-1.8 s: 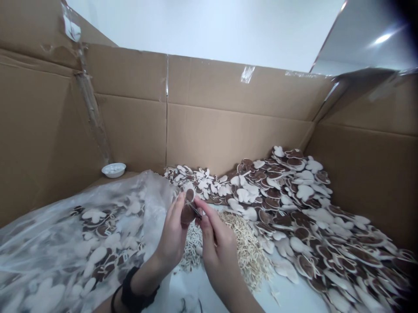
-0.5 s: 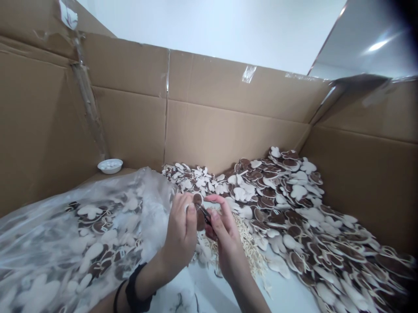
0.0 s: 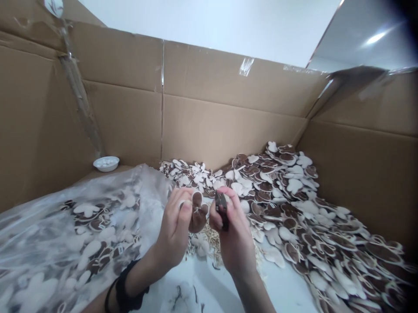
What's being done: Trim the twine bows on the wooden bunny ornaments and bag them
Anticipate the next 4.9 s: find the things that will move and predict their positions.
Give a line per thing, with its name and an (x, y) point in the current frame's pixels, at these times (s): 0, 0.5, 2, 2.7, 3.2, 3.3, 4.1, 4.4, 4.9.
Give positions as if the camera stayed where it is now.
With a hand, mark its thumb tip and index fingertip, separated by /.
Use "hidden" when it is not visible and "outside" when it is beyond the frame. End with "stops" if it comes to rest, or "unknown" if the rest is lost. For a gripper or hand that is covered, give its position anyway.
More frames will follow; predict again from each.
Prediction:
brown and white bunny ornament: (198, 217) (203, 219) (208, 233) (201, 224) (199, 225) (195, 216) (189, 207) (190, 207) (192, 211)
black metal thread snips: (222, 210) (224, 218) (233, 231) (223, 237) (231, 224) (249, 225) (199, 214) stops
left hand: (186, 197)/(202, 209) (196, 205)/(200, 222) (208, 215)/(201, 241) (195, 210)/(192, 239) (190, 204)/(193, 231) (190, 201)/(194, 222) (187, 193)/(194, 206) (186, 193)/(195, 206) (189, 197)/(197, 207)
right hand: (228, 201)/(218, 196) (207, 217)/(207, 214) (212, 211)/(213, 233) (202, 219)/(208, 233) (216, 205)/(212, 227) (228, 206)/(220, 224) (206, 216)/(200, 228) (207, 217)/(201, 230) (208, 220)/(203, 232)

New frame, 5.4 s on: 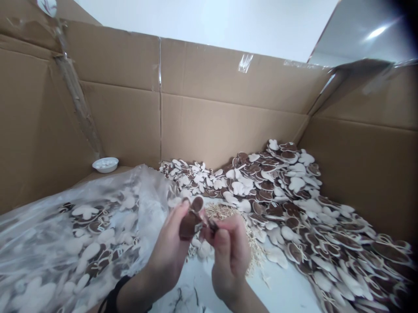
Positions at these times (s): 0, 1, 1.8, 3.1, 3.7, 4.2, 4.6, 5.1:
brown and white bunny ornament: (190, 212) (189, 211) (194, 220) (186, 212) (192, 209) stops
black metal thread snips: (212, 226) (202, 215) (211, 227) (204, 219) (206, 220) (204, 219) (199, 219) (198, 219)
right hand: (219, 230)/(213, 237) (209, 218)/(203, 231) (219, 211)/(215, 231) (210, 210)/(198, 219) (212, 209)/(201, 230) (207, 208)/(198, 227) (202, 208)/(192, 226) (199, 208)/(193, 226)

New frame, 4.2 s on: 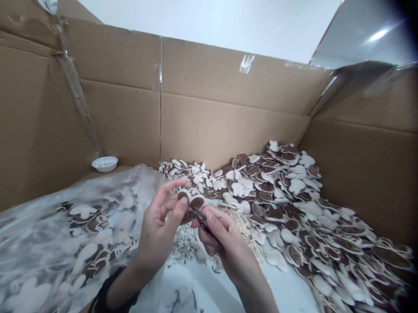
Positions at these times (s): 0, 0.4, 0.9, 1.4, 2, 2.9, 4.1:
brown and white bunny ornament: (189, 210) (187, 210) (187, 210) (186, 211) (179, 213) (203, 227) (189, 211)
black metal thread snips: (202, 221) (197, 221) (196, 221) (195, 222) (197, 237) (224, 210) (228, 227)
left hand: (187, 196)/(185, 183) (184, 194)/(186, 181) (185, 195)/(190, 186) (184, 194)/(190, 186) (178, 192)/(184, 185) (201, 212)/(202, 196) (190, 201)/(198, 209)
right hand: (205, 210)/(196, 229) (200, 210)/(191, 228) (198, 210)/(191, 228) (197, 214)/(191, 230) (201, 228)/(194, 240) (207, 210)/(201, 205) (222, 230)/(216, 212)

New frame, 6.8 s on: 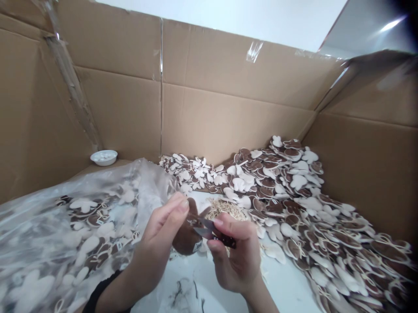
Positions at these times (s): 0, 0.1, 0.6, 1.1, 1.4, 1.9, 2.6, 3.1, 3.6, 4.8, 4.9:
brown and white bunny ornament: (186, 232) (186, 232) (188, 231) (188, 230) (188, 230) (189, 230) (212, 227) (219, 226) (210, 210) stops
black metal thread snips: (212, 231) (212, 231) (209, 230) (209, 229) (209, 230) (209, 230) (237, 240) (238, 252) (228, 232) (248, 233) (249, 231)
left hand: (186, 201)/(189, 214) (186, 200)/(187, 217) (188, 198)/(186, 228) (189, 197)/(188, 224) (188, 198)/(188, 226) (188, 198)/(189, 223) (190, 219)/(208, 220) (202, 231)/(216, 225) (192, 220)/(204, 222) (200, 207)/(190, 220) (194, 200)/(188, 221)
right hand: (214, 242)/(212, 229) (213, 242)/(211, 228) (211, 239)/(208, 228) (210, 238)/(207, 230) (210, 236)/(206, 229) (212, 233)/(206, 232) (217, 226)/(214, 227) (226, 233)/(219, 226) (225, 220)/(207, 209) (233, 217)/(224, 216) (231, 214)/(223, 211)

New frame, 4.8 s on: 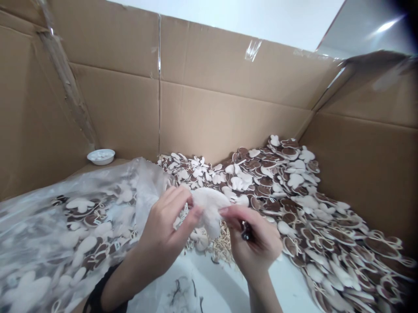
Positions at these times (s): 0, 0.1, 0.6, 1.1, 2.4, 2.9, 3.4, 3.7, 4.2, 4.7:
brown and white bunny ornament: (210, 209) (208, 207) (201, 199) (229, 186) hidden hidden hidden hidden hidden hidden
black metal thread snips: (246, 231) (247, 229) (223, 228) (248, 197) hidden (385, 213) (355, 226) (263, 207) (231, 200) (233, 206)
brown and white bunny ornament with twine bow: hidden hidden hidden hidden hidden hidden hidden (163, 181) (210, 201) (210, 202)
left hand: (198, 206)/(189, 219) (192, 200)/(186, 220) (191, 199)/(193, 219) (176, 188)/(177, 216) (128, 192)/(115, 209) unknown
right hand: (231, 216)/(223, 215) (229, 213)/(221, 209) (204, 213)/(208, 209) (237, 187)/(239, 198) unknown

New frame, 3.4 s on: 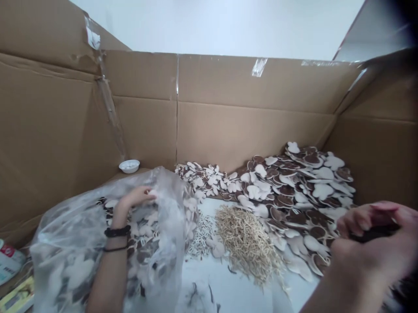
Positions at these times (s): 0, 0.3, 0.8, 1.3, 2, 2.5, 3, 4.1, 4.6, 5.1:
black metal thread snips: (376, 233) (273, 209) (242, 202) (244, 208) (243, 209) (237, 213) (233, 210) (355, 242) (221, 203) (228, 203)
brown and white bunny ornament with twine bow: hidden (182, 185) (223, 202) (223, 203) (217, 196) (215, 194) (215, 196) (139, 162) (204, 185) (207, 192)
small white label sticker: hidden hidden (225, 212) (227, 214) (223, 204) (222, 203) hidden (315, 226) hidden hidden
left hand: (160, 192)/(158, 193) (177, 185)/(177, 179) (209, 207)/(215, 195) (215, 204)/(222, 213) (212, 198)/(216, 210) (213, 199)/(212, 214) (213, 202)/(213, 216) (148, 167)/(146, 182) (200, 189)/(197, 203) (206, 194)/(200, 206)
right hand: (383, 204)/(381, 215) (278, 190)/(262, 193) (231, 197)/(225, 204) (231, 197)/(238, 215) (231, 197)/(234, 213) (220, 205)/(231, 214) (222, 201)/(228, 213) (308, 209)/(300, 230) (211, 202)/(214, 206) (215, 194)/(219, 208)

